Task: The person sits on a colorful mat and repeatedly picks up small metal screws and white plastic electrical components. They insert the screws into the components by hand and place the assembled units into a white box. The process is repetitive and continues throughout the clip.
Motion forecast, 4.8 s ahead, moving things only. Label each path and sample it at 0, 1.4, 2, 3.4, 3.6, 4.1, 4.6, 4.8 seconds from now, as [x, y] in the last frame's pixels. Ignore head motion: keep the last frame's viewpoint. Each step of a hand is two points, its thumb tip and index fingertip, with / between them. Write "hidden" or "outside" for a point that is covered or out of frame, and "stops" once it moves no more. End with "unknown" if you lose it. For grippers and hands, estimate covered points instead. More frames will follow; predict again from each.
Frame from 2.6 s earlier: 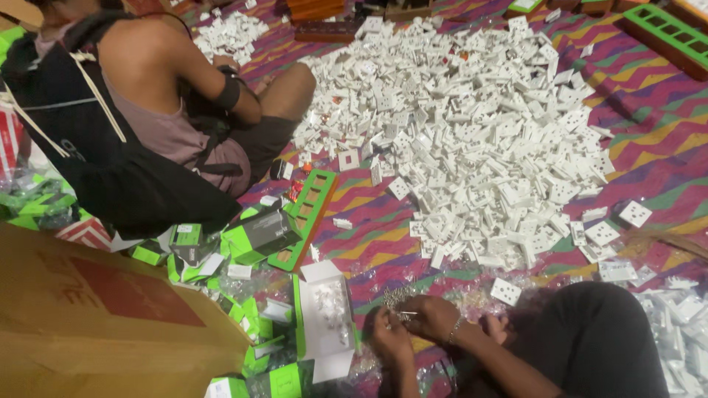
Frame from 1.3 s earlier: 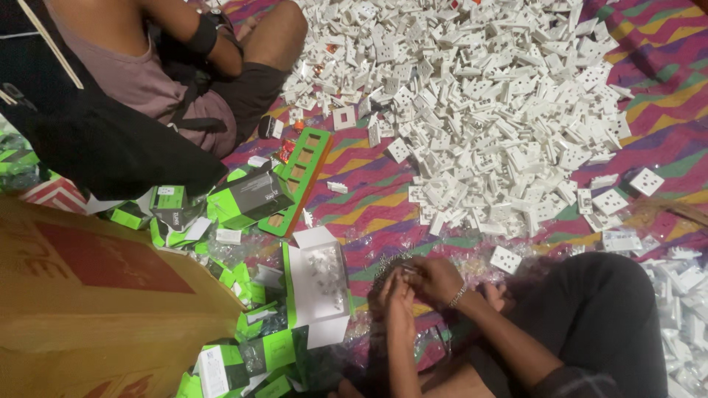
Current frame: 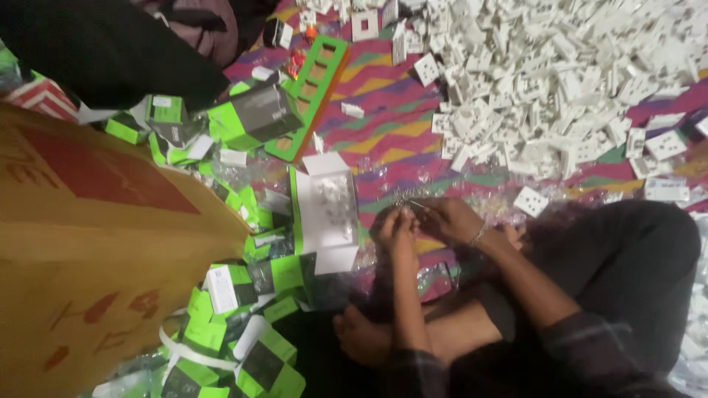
thin metal screwdriver: [419, 205] hidden hidden hidden hidden [450, 186] [413, 211] [414, 207]
left hand: [405, 206]/[406, 204] [414, 227]/[412, 220] [394, 213]/[397, 212] [432, 218]/[434, 219] [451, 235]/[447, 239] [413, 215]/[407, 215] [404, 213]/[406, 214] [405, 210]/[407, 211]
right hand: [425, 212]/[415, 199] [442, 171]/[435, 176] [398, 220]/[395, 214] [431, 208]/[428, 207] [469, 158]/[465, 164] [446, 197]/[447, 193] [412, 221]/[413, 214] [415, 212]/[414, 208]

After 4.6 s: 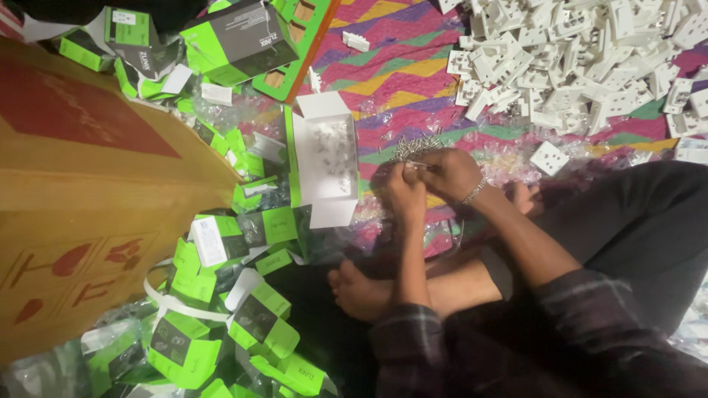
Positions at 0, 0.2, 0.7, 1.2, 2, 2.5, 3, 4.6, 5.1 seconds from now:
thin metal screwdriver: [418, 164] [420, 159] [435, 144] [439, 143] hidden hidden hidden hidden hidden
small white electrical component: [408, 166] [406, 160] [417, 160] [407, 163] [334, 142] hidden hidden hidden hidden
left hand: [407, 166]/[409, 166] [408, 162]/[410, 163] [415, 164]/[413, 155] [412, 161]/[415, 162] [351, 153]/[345, 147] [342, 173]/[335, 159] [367, 208]/[358, 194] unknown
right hand: [417, 174]/[418, 166] [420, 165]/[419, 160] [424, 158]/[421, 160] [426, 152]/[428, 160] [521, 100]/[558, 81] [477, 107]/[475, 103] [473, 112]/[475, 103] [464, 209]/[471, 204] outside

